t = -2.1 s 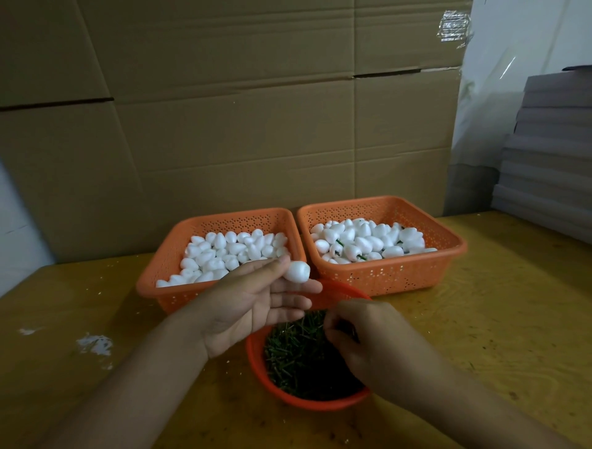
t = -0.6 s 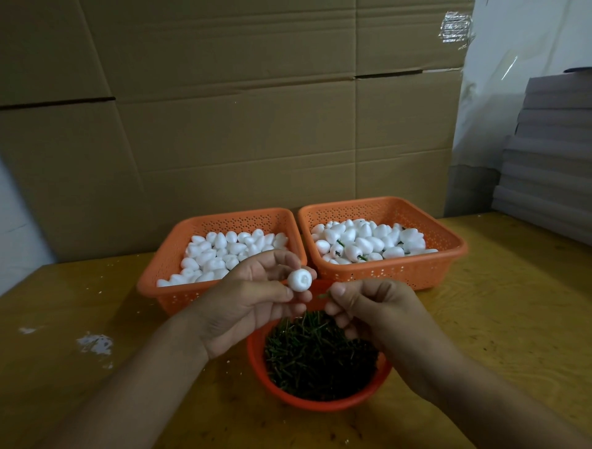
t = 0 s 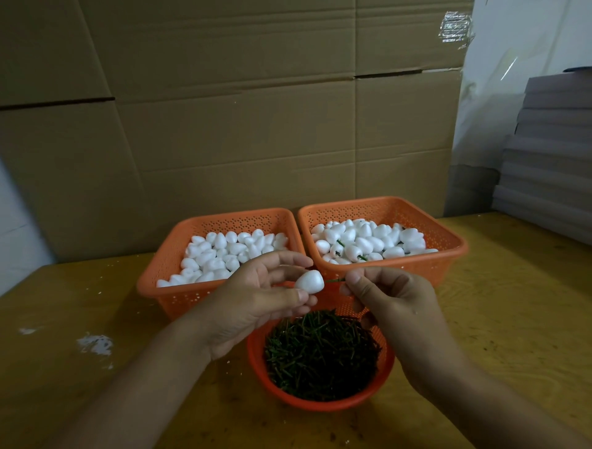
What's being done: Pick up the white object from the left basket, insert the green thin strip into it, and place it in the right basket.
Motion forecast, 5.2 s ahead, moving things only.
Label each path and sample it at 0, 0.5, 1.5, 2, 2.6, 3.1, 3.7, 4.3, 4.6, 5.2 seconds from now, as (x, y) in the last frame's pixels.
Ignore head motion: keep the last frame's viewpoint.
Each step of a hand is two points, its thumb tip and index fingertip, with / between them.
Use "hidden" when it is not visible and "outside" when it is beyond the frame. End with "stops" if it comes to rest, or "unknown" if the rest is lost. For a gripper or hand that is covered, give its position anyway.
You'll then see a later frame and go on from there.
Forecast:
white foam egg: (310, 282) (315, 286) (321, 284) (325, 280) (326, 278) (326, 280) (354, 225) hidden hidden hidden
left hand: (310, 298)/(316, 267) (313, 294)/(324, 272) (319, 292)/(328, 268) (333, 294)/(331, 262) (323, 288)/(331, 256) (328, 289)/(330, 263) (358, 226)/(353, 215) (256, 253)/(256, 247) (263, 281)/(260, 280) (249, 265)/(259, 252)
right hand: (348, 274)/(343, 290) (350, 274)/(343, 293) (324, 300)/(314, 310) (321, 298)/(323, 310) (322, 299)/(321, 309) (320, 301)/(325, 311) (322, 317)/(316, 320) (323, 325)/(307, 319) stops

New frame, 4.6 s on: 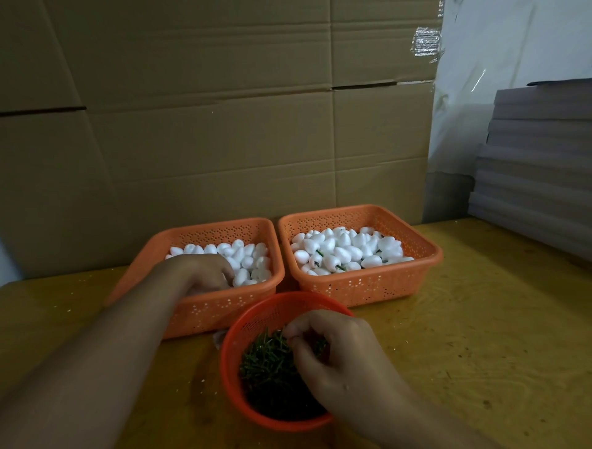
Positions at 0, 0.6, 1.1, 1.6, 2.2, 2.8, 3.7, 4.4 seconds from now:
white foam egg: hidden (219, 261) (208, 257) (248, 267) (257, 276) (252, 268) (253, 278) (265, 294)
left hand: (241, 294)/(238, 293) (227, 277)/(237, 264) (224, 266)/(227, 254) (251, 279)/(260, 258) (264, 291)/(275, 263) (248, 247)/(274, 272) (248, 255)/(272, 270) (256, 299)/(279, 274)
right hand: (295, 339)/(280, 333) (296, 342)/(281, 335) (294, 343)/(279, 337) (295, 341)/(281, 337) (298, 341)/(283, 337) (288, 356)/(281, 333) (289, 348)/(288, 352) (290, 334)/(291, 333)

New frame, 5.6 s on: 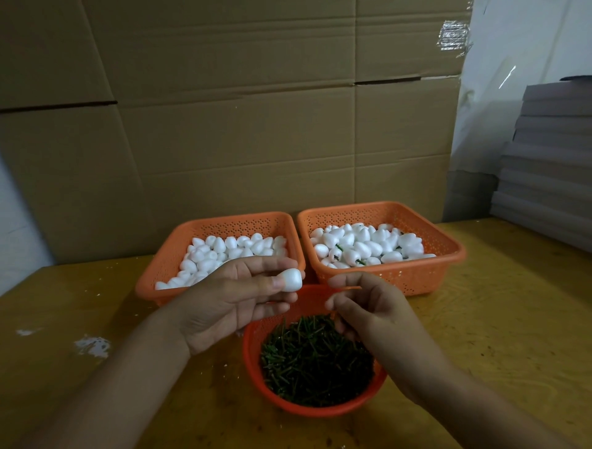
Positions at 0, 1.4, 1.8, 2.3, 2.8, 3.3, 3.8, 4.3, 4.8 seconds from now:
white foam egg: (290, 280) (288, 276) (280, 273) (292, 281) (302, 287) (312, 296) (314, 296) (310, 289) (319, 285)
thin green stem: (332, 313) (325, 295) (324, 301) (326, 289) (325, 287) (331, 293) hidden hidden hidden
left hand: (286, 283)/(301, 267) (282, 275)/(297, 263) (275, 262)/(298, 264) (290, 287)/(300, 268) (300, 295)/(306, 274) (310, 304)/(317, 282) (311, 306)/(319, 283) (307, 294)/(314, 266) (318, 299)/(321, 266)
right hand: (337, 300)/(326, 288) (328, 305)/(322, 301) (334, 302)/(321, 298) (336, 286)/(334, 298) (340, 284)/(334, 294) (336, 287)/(331, 300) (333, 292)/(326, 303) (325, 302)/(315, 309) (318, 307)/(321, 313)

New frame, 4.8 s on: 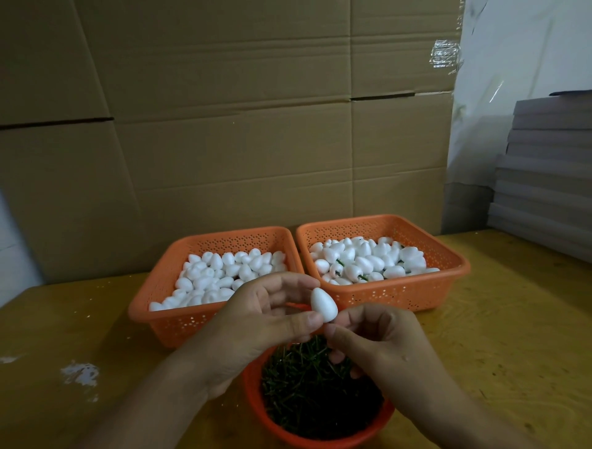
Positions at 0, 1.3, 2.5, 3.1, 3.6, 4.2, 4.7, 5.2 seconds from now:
white foam egg: (324, 305) (326, 309) (313, 250) hidden hidden hidden hidden hidden
white foam egg: hidden hidden hidden hidden hidden hidden (259, 272) (268, 288)
left hand: (323, 319)/(324, 284) (332, 321)/(335, 290) (318, 250)/(321, 245) (274, 247)/(281, 243) (260, 299)/(261, 302) (244, 244)/(251, 247) (269, 283)/(271, 251) (271, 305)/(271, 297)
right hand: (322, 328)/(326, 334) (321, 330)/(326, 336) (318, 351)/(308, 343) (323, 357)/(305, 346) (320, 356)/(303, 349) (322, 358)/(303, 349) (320, 358)/(303, 348) (322, 361)/(306, 354)

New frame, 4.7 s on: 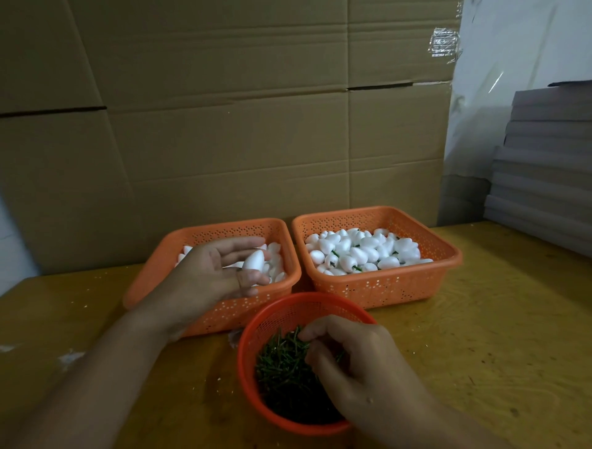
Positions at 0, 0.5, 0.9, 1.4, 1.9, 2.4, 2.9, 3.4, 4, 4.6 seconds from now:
white foam egg: (253, 262) (262, 278) (266, 260) (272, 270) (277, 277) (275, 279) (279, 282) (289, 285) (283, 282) (287, 294)
thin green stem: hidden hidden hidden hidden hidden hidden hidden hidden (336, 283) (316, 304)
left hand: (263, 273)/(266, 242) (264, 295)/(265, 286) (263, 248)/(283, 251) (269, 244)/(297, 265) (277, 269)/(293, 264) (283, 295)/(284, 269) (287, 296)/(298, 270) (284, 281)/(297, 275) (283, 280)/(290, 270) (297, 306)/(298, 282)
right hand: (312, 346)/(296, 336) (314, 349)/(299, 342) (314, 351)/(298, 345) (310, 372)/(296, 354) (312, 340)/(306, 343) (309, 329)/(312, 322) (305, 337)/(305, 331) (323, 316)/(315, 311) (337, 290)/(325, 292) (325, 307)/(323, 312)

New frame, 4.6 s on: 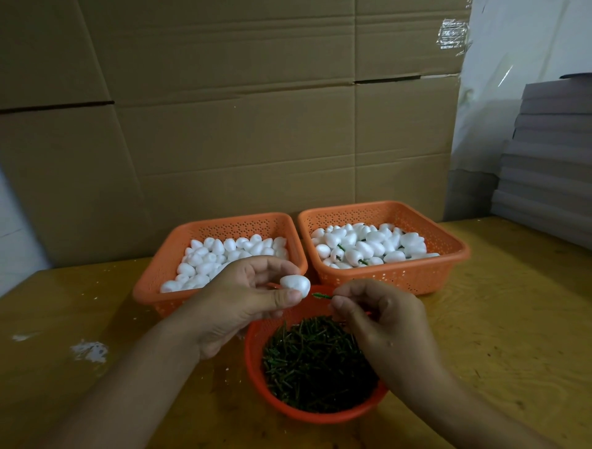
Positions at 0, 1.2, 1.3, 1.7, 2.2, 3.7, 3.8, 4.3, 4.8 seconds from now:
white foam egg: (295, 286) (318, 293) (324, 288) (324, 293) (320, 288) (322, 288) (321, 289) (320, 288) (298, 274)
thin green stem: (323, 296) (317, 314) (321, 309) hidden hidden hidden hidden hidden hidden
left hand: (305, 298)/(305, 274) (319, 307)/(322, 273) (319, 304)/(324, 271) (331, 306)/(331, 275) (326, 293)/(330, 273) (332, 293)/(334, 271) (326, 293)/(334, 272) (324, 295)/(330, 271) (303, 278)/(310, 259)
right hand: (332, 299)/(330, 304) (314, 316)/(309, 327) (318, 311)/(315, 323) (317, 316)/(318, 323) (323, 305)/(314, 322) (321, 307)/(317, 323) (319, 311)/(316, 328) (319, 307)/(316, 324) (320, 305)/(315, 320)

